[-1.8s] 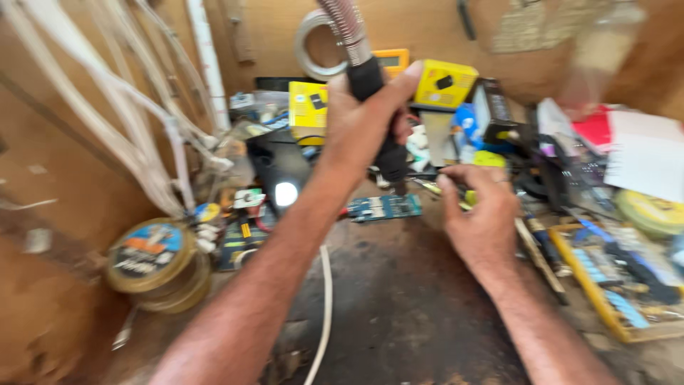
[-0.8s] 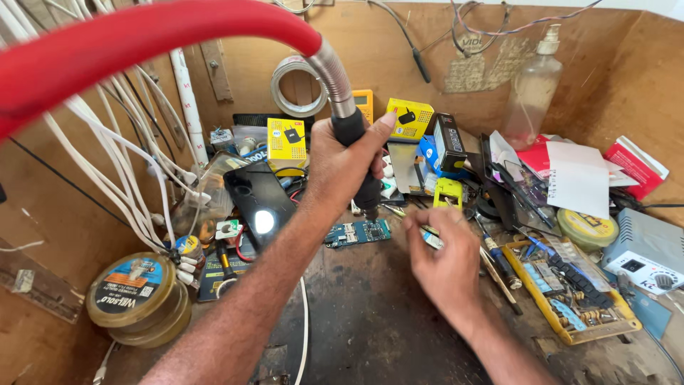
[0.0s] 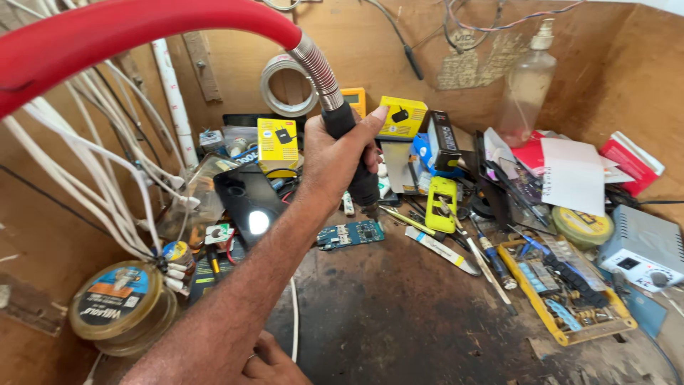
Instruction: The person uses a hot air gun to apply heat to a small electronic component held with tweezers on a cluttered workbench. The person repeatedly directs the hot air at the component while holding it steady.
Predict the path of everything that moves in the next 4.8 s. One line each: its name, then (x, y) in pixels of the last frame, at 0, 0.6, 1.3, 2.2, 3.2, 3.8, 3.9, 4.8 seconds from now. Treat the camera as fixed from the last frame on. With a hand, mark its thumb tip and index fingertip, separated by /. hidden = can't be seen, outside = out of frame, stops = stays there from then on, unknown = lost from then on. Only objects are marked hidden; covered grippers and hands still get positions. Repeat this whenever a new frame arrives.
hot air gun with black handle and red hose: (341, 126) (340, 127) (334, 126) (326, 120) (330, 129) (331, 136) (337, 138) (333, 146)
left hand: (381, 112)/(366, 143) (381, 114)/(366, 144) (375, 113)/(360, 142) (366, 105)/(354, 139) (372, 113)/(358, 140) (375, 120)/(362, 151) (371, 118)/(360, 152) (377, 129)/(360, 163)
right hand: (234, 378)/(217, 368) outside/(223, 373) outside (307, 311)/(303, 304) (437, 205)/(422, 231) (424, 206)/(425, 223) stops

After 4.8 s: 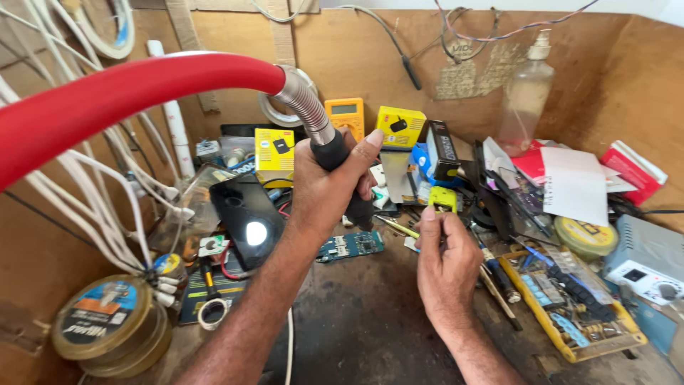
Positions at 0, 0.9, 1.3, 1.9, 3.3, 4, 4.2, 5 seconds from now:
hot air gun with black handle and red hose: (331, 153) (350, 169) (343, 151) (333, 137) (345, 155) (341, 153) (334, 151) (343, 152)
left hand: (376, 136)/(358, 171) (395, 150)/(378, 184) (379, 134)/(367, 167) (375, 125)/(366, 157) (378, 138)/(372, 170) (377, 133)/(373, 166) (372, 133)/(369, 167) (378, 131)/(372, 165)

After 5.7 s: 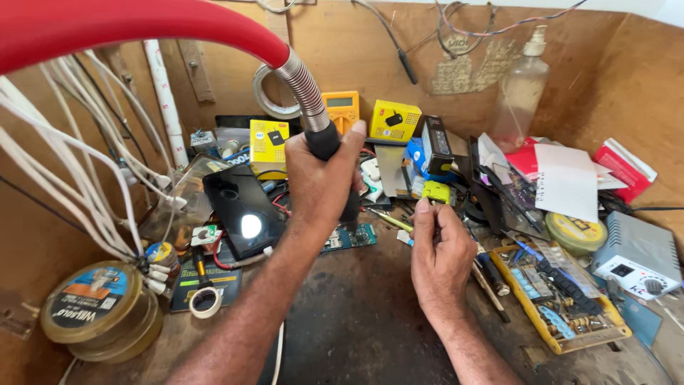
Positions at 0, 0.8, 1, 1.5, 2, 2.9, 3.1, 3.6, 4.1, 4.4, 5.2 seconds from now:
hot air gun with black handle and red hose: (324, 144) (331, 144) (335, 139) (338, 138) (331, 139) (339, 135) (326, 132) (329, 129) (328, 137) (327, 134) (329, 131)
left hand: (359, 123)/(357, 150) (360, 118)/(354, 154) (368, 125)/(363, 158) (373, 123)/(369, 155) (366, 120)/(362, 152) (372, 118)/(365, 152) (365, 112)/(360, 149) (364, 115)/(361, 152) (355, 116)/(353, 150) (358, 115)/(357, 148) (362, 114)/(362, 147)

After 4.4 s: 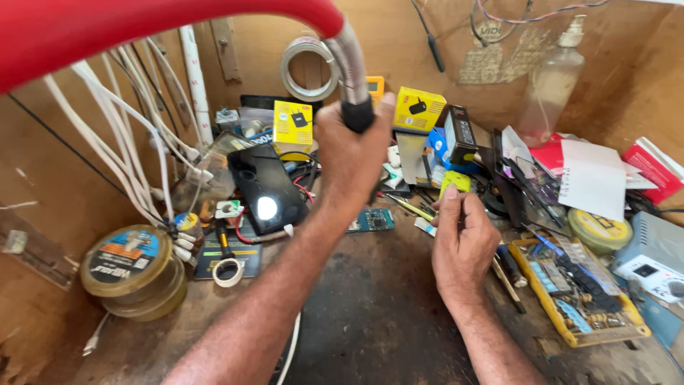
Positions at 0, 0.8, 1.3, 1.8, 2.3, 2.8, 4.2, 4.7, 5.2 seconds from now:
hot air gun with black handle and red hose: (358, 117) (360, 114) (357, 117) (357, 120) (358, 120) (363, 123) (377, 124) (360, 118) (345, 122)
left hand: (391, 99)/(387, 133) (394, 98)/(392, 132) (386, 97)/(381, 131) (385, 99)/(382, 132) (388, 100)/(382, 133) (396, 108)/(391, 143) (415, 109)/(407, 142) (395, 101)/(390, 134) (380, 100)/(380, 133)
right hand: (451, 191)/(441, 207) (451, 191)/(442, 208) (449, 190)/(441, 206) (450, 191)/(442, 207) (450, 191)/(441, 205) (451, 190)/(443, 206) (453, 189)/(445, 206) (448, 189)/(442, 208) (412, 197)/(407, 222)

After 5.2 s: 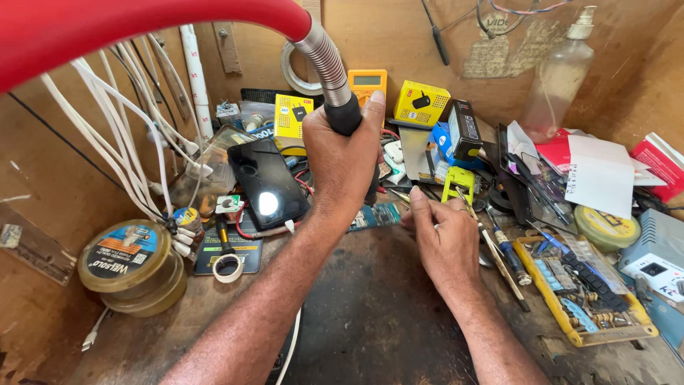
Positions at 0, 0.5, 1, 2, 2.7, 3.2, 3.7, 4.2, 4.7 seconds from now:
hot air gun with black handle and red hose: (344, 118) (364, 116) (359, 116) (353, 110) (365, 110) (357, 109) (346, 114) (351, 116) (361, 117)
left hand: (380, 95)/(380, 129) (395, 99)/(392, 132) (396, 98)/(392, 131) (384, 93)/(380, 124) (397, 94)/(394, 126) (387, 91)/(386, 125) (379, 94)/(376, 128) (386, 97)/(382, 134) (392, 99)/(389, 131)
right hand: (413, 194)/(407, 219) (432, 189)/(425, 206) stops

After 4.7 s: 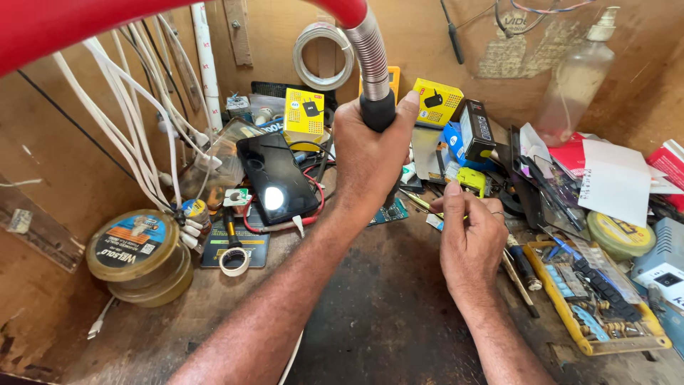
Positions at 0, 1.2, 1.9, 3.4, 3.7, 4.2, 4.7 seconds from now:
hot air gun with black handle and red hose: (377, 112) (373, 103) (367, 108) (365, 118) (366, 114) (359, 113) (368, 117)
left hand: (410, 95)/(405, 128) (405, 85)/(401, 119) (398, 88)/(395, 122) (400, 97)/(395, 131) (401, 93)/(398, 128) (395, 88)/(390, 125) (402, 94)/(395, 127)

